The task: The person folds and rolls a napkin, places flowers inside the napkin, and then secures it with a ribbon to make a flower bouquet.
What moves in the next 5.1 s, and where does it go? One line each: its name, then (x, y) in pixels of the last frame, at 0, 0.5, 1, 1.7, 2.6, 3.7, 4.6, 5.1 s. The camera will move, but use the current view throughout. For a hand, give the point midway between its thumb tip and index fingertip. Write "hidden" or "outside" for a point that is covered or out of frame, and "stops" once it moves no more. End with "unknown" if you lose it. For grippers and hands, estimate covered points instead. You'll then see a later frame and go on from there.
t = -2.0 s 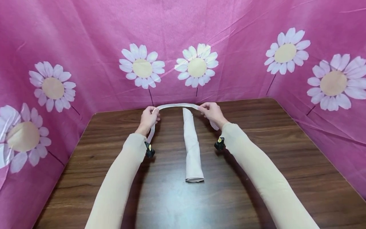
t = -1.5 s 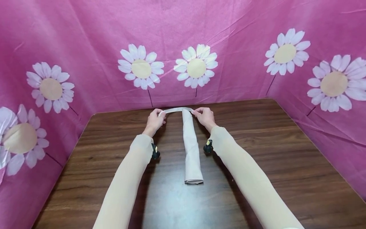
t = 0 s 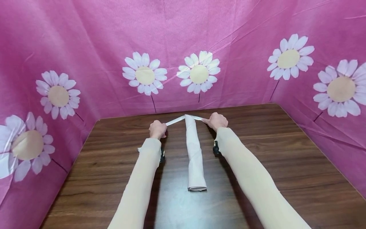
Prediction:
white satin ribbon: (182, 118) (182, 123) (182, 125) (183, 127) (185, 139) (201, 144) stops
left hand: (166, 128) (158, 129) (159, 130) (161, 134) (156, 147) (143, 149) (156, 138) (162, 125)
right hand: (211, 123) (211, 123) (212, 125) (212, 128) (231, 139) (252, 140) (235, 127) (228, 124)

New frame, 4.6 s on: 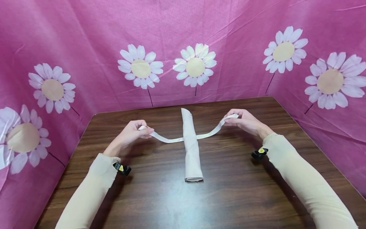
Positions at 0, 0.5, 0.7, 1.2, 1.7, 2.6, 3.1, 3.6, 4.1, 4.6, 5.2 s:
white satin ribbon: (198, 137) (198, 137) (198, 137) (198, 137) (198, 137) (198, 137) (198, 137) (198, 137) (198, 137) (198, 137) (188, 129)
left hand: (152, 132) (159, 118) (166, 123) (176, 131) (175, 133) (184, 132) (183, 129) (187, 133) (188, 134) (189, 134) (188, 131)
right hand: (231, 120) (224, 117) (219, 117) (211, 119) (209, 120) (207, 122) (206, 123) (203, 124) (199, 125) (196, 128) (194, 130)

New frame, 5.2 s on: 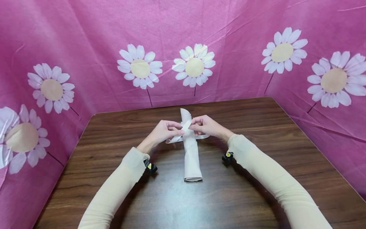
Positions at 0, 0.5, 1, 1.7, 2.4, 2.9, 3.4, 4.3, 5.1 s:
white satin ribbon: (188, 129) (187, 129) (186, 129) (186, 128) (185, 126) (183, 122) (182, 123) stops
left hand: (187, 131) (186, 130) (184, 129) (186, 130) (185, 128) (181, 123) stops
right hand: (193, 129) (192, 131) (196, 130) (194, 129) (192, 127) (193, 121) (192, 123) (188, 125) (189, 126)

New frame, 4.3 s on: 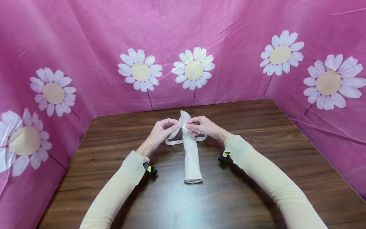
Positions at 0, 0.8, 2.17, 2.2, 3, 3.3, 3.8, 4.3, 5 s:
left hand: (183, 126) (182, 125) (184, 126) (184, 126) (186, 127) (185, 127) (183, 125) (179, 123) (176, 121)
right hand: (189, 127) (189, 128) (188, 124) (188, 124) (190, 123) (191, 124) (193, 121) (196, 121) (198, 121)

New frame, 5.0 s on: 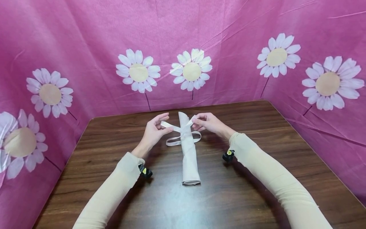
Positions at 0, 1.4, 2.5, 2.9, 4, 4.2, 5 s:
white satin ribbon: (184, 130) (186, 132) (188, 135) (189, 135) (192, 134) stops
left hand: (174, 122) (169, 129) (162, 137) (167, 138) (191, 149) stops
right hand: (196, 122) (211, 122) (217, 123) (213, 116) (213, 111) stops

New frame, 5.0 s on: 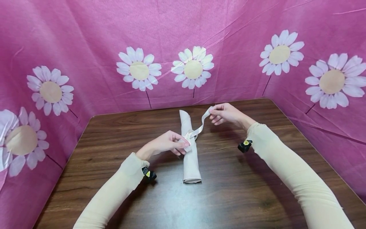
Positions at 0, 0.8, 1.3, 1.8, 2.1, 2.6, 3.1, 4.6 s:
left hand: (191, 148) (192, 140) (188, 131) (190, 135) (192, 139) (192, 140) (194, 144) (190, 132)

